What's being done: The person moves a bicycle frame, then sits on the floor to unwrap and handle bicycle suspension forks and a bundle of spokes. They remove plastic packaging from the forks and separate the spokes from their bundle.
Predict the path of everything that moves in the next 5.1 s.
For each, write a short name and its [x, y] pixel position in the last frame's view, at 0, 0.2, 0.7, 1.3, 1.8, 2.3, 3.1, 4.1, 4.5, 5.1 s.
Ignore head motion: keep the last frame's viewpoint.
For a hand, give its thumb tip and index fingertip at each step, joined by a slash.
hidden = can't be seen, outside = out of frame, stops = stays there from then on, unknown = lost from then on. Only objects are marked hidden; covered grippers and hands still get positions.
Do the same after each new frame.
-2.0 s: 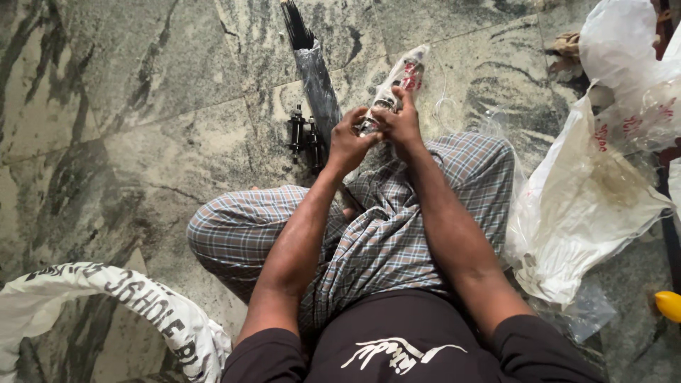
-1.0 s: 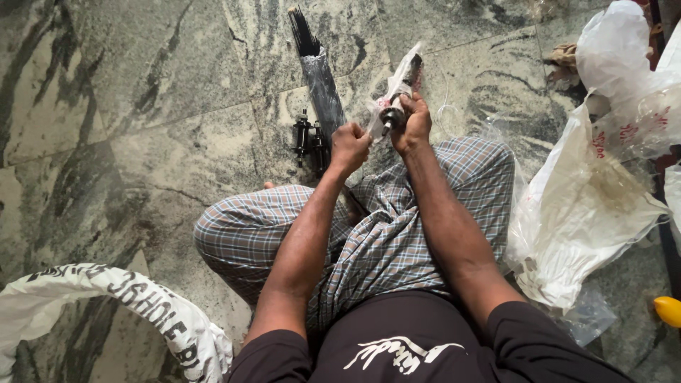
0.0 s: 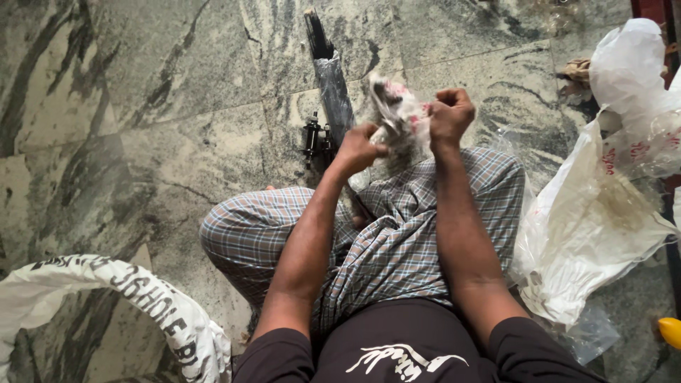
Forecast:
small black bicycle hub: [385, 136] [385, 148] [361, 94] [326, 81] [343, 84] [341, 88] [358, 122] [387, 151] stops
large black bicycle hub: [385, 98] hidden hidden hidden hidden hidden hidden [407, 126] [394, 118] [372, 102]
clear plastic bag with red writing: [402, 113] [418, 111] [444, 99] [444, 99] [444, 99] [444, 99] [444, 99] [424, 108] [403, 121] [392, 60]
clear plastic film scrap: hidden hidden [361, 113] [359, 111] [356, 122] [358, 115] [390, 123] [522, 88] stops
left hand: [383, 153]/[379, 134] [369, 163]/[373, 148] [349, 104]/[366, 108] [342, 107]/[345, 87] [346, 104]/[348, 90] [346, 103]/[348, 96] [370, 119]/[375, 123] [373, 135]/[358, 128] [401, 139]/[381, 105] [357, 106]/[370, 104]
right hand: [436, 107]/[439, 98] [463, 100]/[465, 90] [376, 113]/[372, 106] [367, 132]/[363, 110] [372, 116]/[370, 120] [366, 120]/[370, 118] [409, 117]/[410, 118] [451, 103]/[457, 82] [420, 122]/[419, 126] [374, 114]/[382, 102]

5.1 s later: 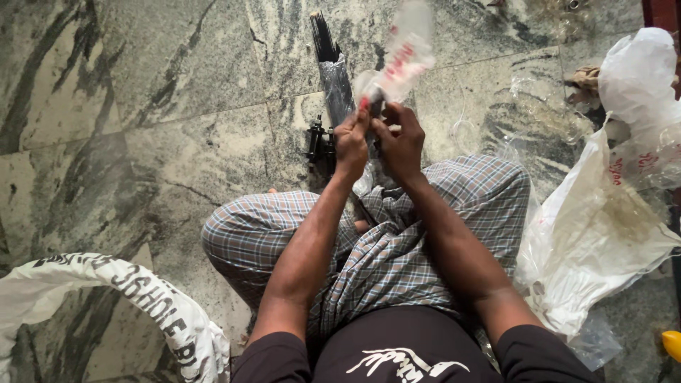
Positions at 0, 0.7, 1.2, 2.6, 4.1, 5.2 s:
large black bicycle hub: [377, 109] [384, 127] [385, 135] [418, 105] [320, 112] [355, 119]
clear plastic bag with red writing: [398, 66] [403, 108] [401, 111] [389, 114] [369, 150] [562, 129]
left hand: [362, 112]/[375, 110] [368, 113]/[373, 117] [375, 113]/[368, 115] [382, 119]/[363, 110] [319, 98]/[319, 105] [326, 103]/[344, 97]
right hand: [379, 121]/[387, 109] [374, 129]/[377, 124] [371, 139]/[378, 136] [405, 109]/[416, 87] [382, 129]/[381, 132] [369, 130]/[375, 113]

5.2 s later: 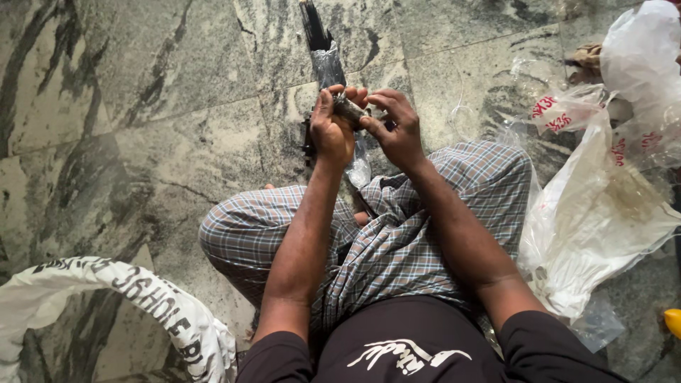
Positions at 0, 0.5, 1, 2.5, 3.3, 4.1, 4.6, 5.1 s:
small black bicycle hub: hidden hidden hidden hidden [385, 144] [373, 135] [387, 150] [387, 155]
large black bicycle hub: [350, 110] [365, 117] [354, 119] [358, 117] [398, 131] [393, 127] [400, 122] [407, 108]
left hand: [319, 94]/[338, 87] [346, 97]/[349, 94] [347, 97]/[347, 103] [329, 96]/[350, 104] [374, 126]/[370, 128] [394, 152]/[387, 154] [382, 129]/[382, 128] [378, 147]/[380, 136]
right hand: [365, 121]/[370, 103] [380, 108]/[376, 111] [369, 125]/[372, 122] [371, 127]/[371, 109] [404, 159]/[408, 132] [405, 139]/[402, 119] [413, 156]/[423, 148] [407, 120]/[420, 95]

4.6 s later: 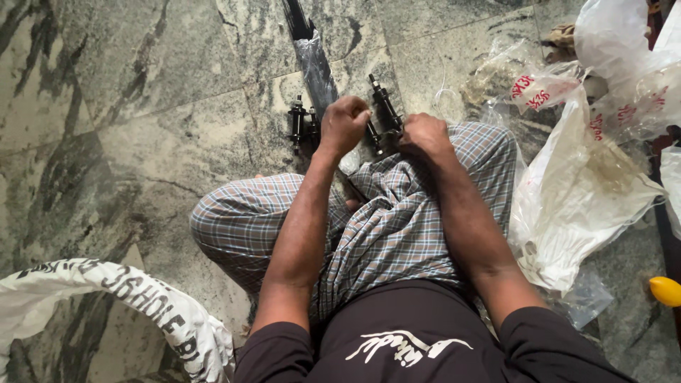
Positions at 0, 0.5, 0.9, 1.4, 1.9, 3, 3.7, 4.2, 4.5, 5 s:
small black bicycle hub: [372, 134] [373, 139] [375, 145] [377, 134] [374, 126] [367, 118] [374, 120] [374, 120] [374, 120] [401, 136]
large black bicycle hub: [384, 107] [390, 94] [379, 104] [379, 111] [374, 104] [367, 95] [381, 107] [398, 111] [409, 117] [433, 105]
left hand: [367, 113]/[367, 113] [363, 132]/[366, 121] [364, 139]/[374, 107] [367, 130]/[373, 99] [359, 122]/[364, 94] [356, 119]/[359, 108] [353, 101]/[347, 93] [304, 123]/[292, 118] [298, 124]/[296, 125] [293, 129]/[287, 129]
right hand: [398, 140]/[408, 132] [391, 105]/[402, 80] [384, 112]/[385, 90] [398, 135]/[391, 131] [455, 95]/[455, 79] [398, 106]/[390, 97] [401, 97]/[402, 97] [398, 91]/[401, 89] [406, 89]/[407, 88] [386, 99]/[387, 99]

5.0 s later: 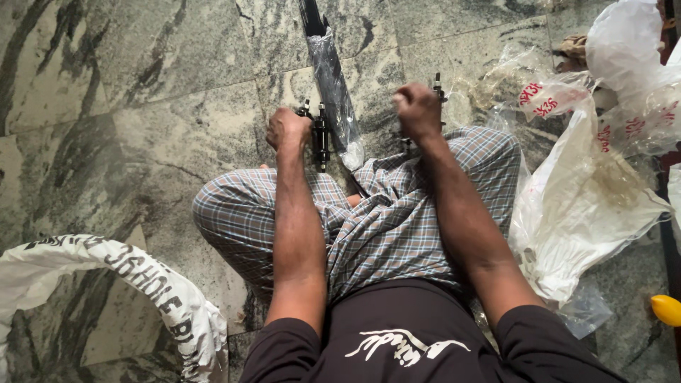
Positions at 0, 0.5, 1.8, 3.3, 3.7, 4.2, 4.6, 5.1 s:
small black bicycle hub: [405, 133] [422, 110] stops
bundle of black spokes: [331, 85] [329, 73] [362, 57] [356, 106] [348, 102] [350, 98] stops
long clear plastic sleeve: [335, 100] [331, 81] [359, 83] [362, 120] [360, 103] [364, 99] [364, 96] [368, 92]
left hand: [300, 122]/[295, 122] [332, 99]/[322, 93] [371, 109]/[366, 97] [381, 108]/[375, 92] [375, 108]/[369, 97] [375, 107]/[370, 88] [373, 106]/[369, 86] [373, 101]/[369, 95]
right hand: [394, 98]/[394, 98] [337, 137]/[352, 130] [380, 76]/[372, 65] [345, 123]/[351, 107] [370, 114]/[359, 93] [364, 91]/[358, 84] [367, 87]/[364, 83] [377, 83]/[373, 83]

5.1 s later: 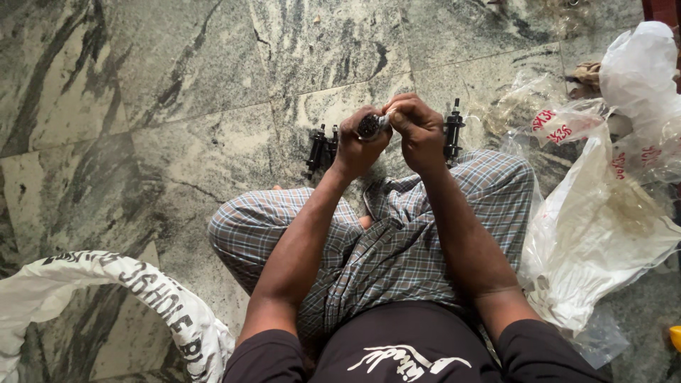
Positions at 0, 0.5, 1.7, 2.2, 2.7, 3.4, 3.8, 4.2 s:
bundle of black spokes: [369, 127] [371, 124] [494, 104] [468, 109] [512, 101] [379, 105] [381, 109] [379, 111]
long clear plastic sleeve: [383, 120] [384, 118] [417, 106] [333, 102] [288, 60] [339, 56] [363, 65] [360, 66]
left hand: [387, 128]/[383, 122] [384, 132]/[379, 128] [367, 126]/[371, 125] [301, 98]/[312, 94] [282, 93]/[296, 91] [346, 95]/[349, 101] [359, 113]/[353, 114] [359, 111]/[355, 114]
right hand: [392, 113]/[389, 113] [392, 115]/[390, 123] [546, 89]/[522, 91] [510, 87]/[488, 95] [542, 81]/[532, 89] [373, 131]/[362, 134] [378, 136]/[362, 132] [381, 128]/[368, 110]

